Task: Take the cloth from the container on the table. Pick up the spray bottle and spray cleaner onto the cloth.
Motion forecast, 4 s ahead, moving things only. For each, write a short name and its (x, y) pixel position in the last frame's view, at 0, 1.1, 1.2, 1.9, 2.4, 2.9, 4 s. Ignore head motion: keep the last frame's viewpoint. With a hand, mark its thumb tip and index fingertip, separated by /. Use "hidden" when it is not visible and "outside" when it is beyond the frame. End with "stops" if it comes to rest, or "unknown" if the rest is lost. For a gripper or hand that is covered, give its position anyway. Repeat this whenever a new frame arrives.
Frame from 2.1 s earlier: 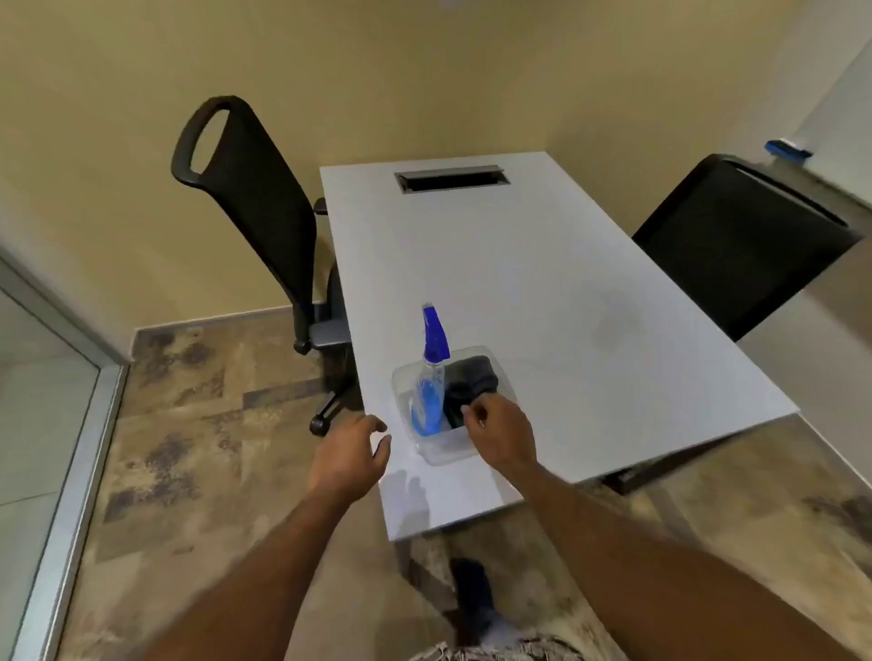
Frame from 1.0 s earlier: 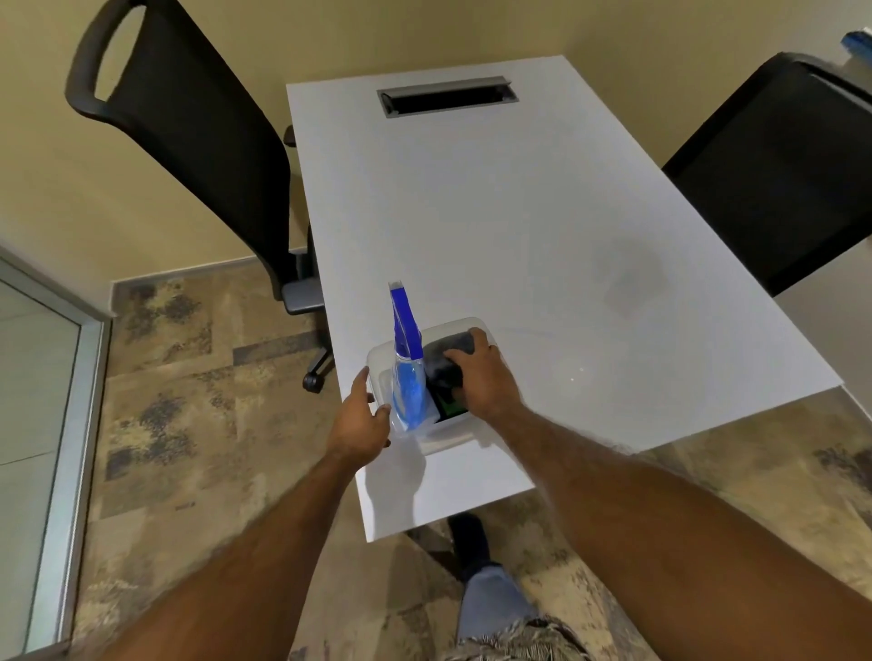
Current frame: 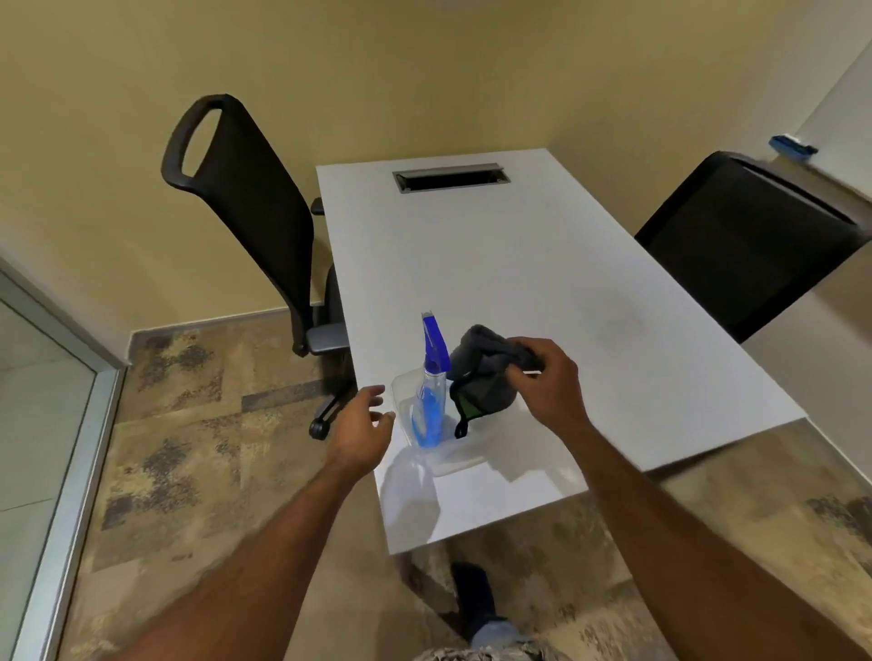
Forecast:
grey and green cloth: (482, 373) (359, 411) (330, 410) (245, 446) (234, 462) (242, 458) (219, 433)
blue spray bottle: (432, 387) (432, 387) (432, 387) (432, 387) (432, 387) (432, 387) (396, 385)
left hand: (392, 410)/(379, 385) (332, 383)/(337, 387) (301, 381)/(311, 382) (165, 418)/(194, 419) (197, 477)/(221, 441) (216, 469)/(234, 435) (170, 414)/(212, 403)
right hand: (511, 368)/(509, 346) (388, 347)/(368, 347) (361, 350)/(341, 363) (323, 358)/(306, 377) (322, 387)/(344, 364) (436, 402)/(464, 378) (349, 363)/(351, 353)

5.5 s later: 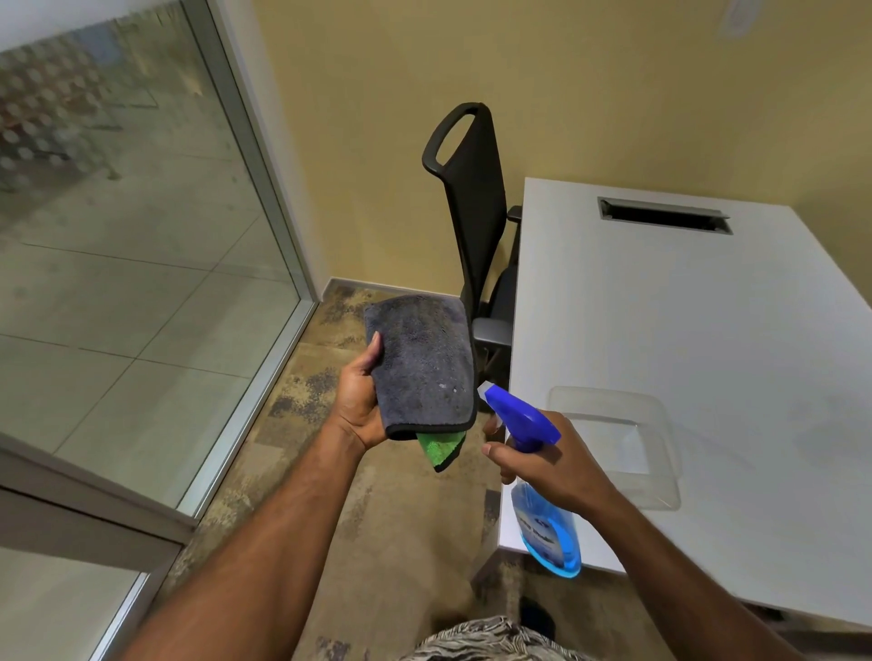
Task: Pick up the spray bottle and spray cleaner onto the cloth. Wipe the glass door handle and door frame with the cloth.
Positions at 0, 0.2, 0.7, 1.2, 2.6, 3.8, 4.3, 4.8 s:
grey and green cloth: (424, 369) (426, 369) (429, 370) (444, 377) (449, 396) (359, 435) (175, 469) (61, 471)
blue spray bottle: (534, 481) (536, 480) (572, 432) (627, 378) (591, 406) (610, 405) (610, 405) hidden
left hand: (389, 336)/(426, 341) (391, 334)/(429, 337) (396, 335)/(433, 338) (410, 343)/(444, 343) (418, 361)/(453, 365) (339, 383)/(362, 395) (126, 415)/(156, 430) outside/(13, 442)
right hand: (486, 444)/(493, 434) (488, 442)/(493, 444) (547, 395)/(545, 369) (622, 332)/(627, 319) (580, 382)/(621, 361) (370, 370)/(378, 343) (217, 448)/(221, 443) (41, 449)/(38, 445)

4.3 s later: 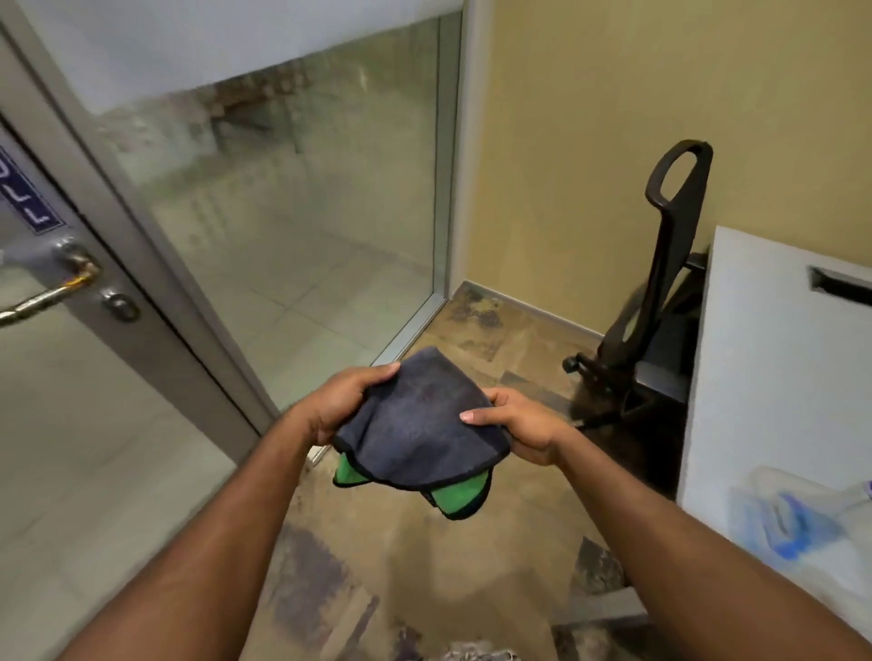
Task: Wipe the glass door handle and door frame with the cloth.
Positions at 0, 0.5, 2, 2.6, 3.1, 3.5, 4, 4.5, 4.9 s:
grey and green cloth: (421, 428) (336, 400) (22, 111) (8, 122) (22, 143) (33, 153) (17, 148) outside (2, 153)
left hand: (400, 369)/(413, 389) (281, 365)/(295, 363) outside outside outside outside outside outside outside
right hand: (458, 421)/(451, 417) (345, 379)/(331, 373) outside/(39, 81) outside outside outside outside outside outside

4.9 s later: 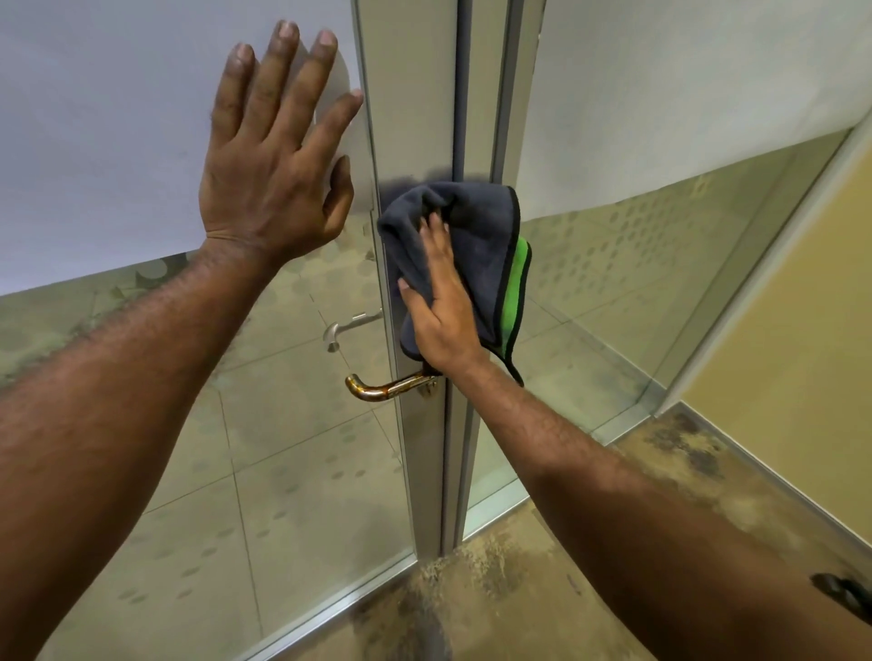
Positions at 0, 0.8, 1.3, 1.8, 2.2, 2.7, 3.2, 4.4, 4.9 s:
grey and green cloth: (456, 267) (460, 287) (455, 272) (456, 237) (466, 262) (466, 286) (446, 296) (447, 312) (469, 336)
left hand: (339, 147)/(336, 71) (342, 152)/(338, 80) (339, 152)/(336, 79) (338, 153)/(335, 84) (334, 151)/(334, 85) (336, 148)/(335, 80) (336, 150)/(335, 81) (334, 152)/(336, 85) (343, 188)/(350, 122)
right hand: (406, 282)/(427, 226) (407, 299)/(436, 242) (390, 313)/(423, 240) (407, 262)/(414, 204) (419, 286)/(431, 229) (426, 304)/(433, 252) (428, 300)/(420, 266) (459, 304)/(452, 272) unknown

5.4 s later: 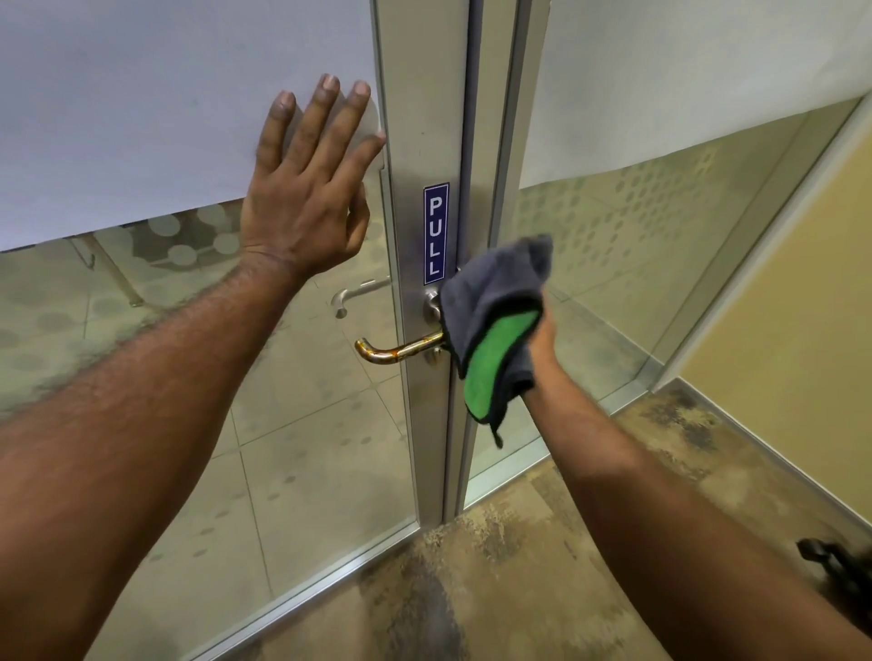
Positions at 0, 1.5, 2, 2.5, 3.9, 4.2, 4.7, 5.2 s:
grey and green cloth: (496, 322) (448, 320) (516, 383) (461, 352) (436, 375) (426, 367) (419, 372) (417, 364)
right hand: (502, 307)/(499, 294) (464, 292)/(464, 265) (548, 325)/(508, 318) (474, 304)/(476, 296) (434, 333)/(447, 301) (426, 312)/(443, 284) (423, 317)/(432, 289) (440, 303)/(452, 294)

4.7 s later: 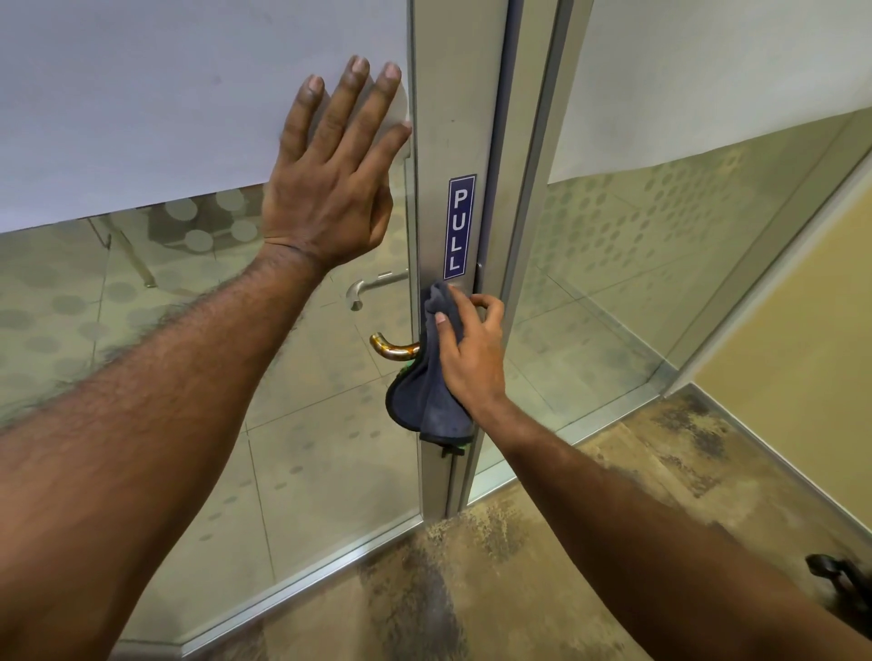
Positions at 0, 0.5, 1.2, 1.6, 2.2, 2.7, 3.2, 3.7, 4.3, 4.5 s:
grey and green cloth: (433, 371) (431, 362) (438, 375) (432, 378) (432, 380) (441, 368) (430, 377) (411, 373) stops
right hand: (441, 314)/(451, 285) (458, 300)/(470, 291) (439, 349)/(444, 308) (425, 356)/(429, 310) (429, 375)/(418, 330) (434, 363)/(428, 315) (429, 368)/(421, 324) (400, 371)/(387, 323) (400, 379)/(376, 334) (389, 362)/(385, 319)

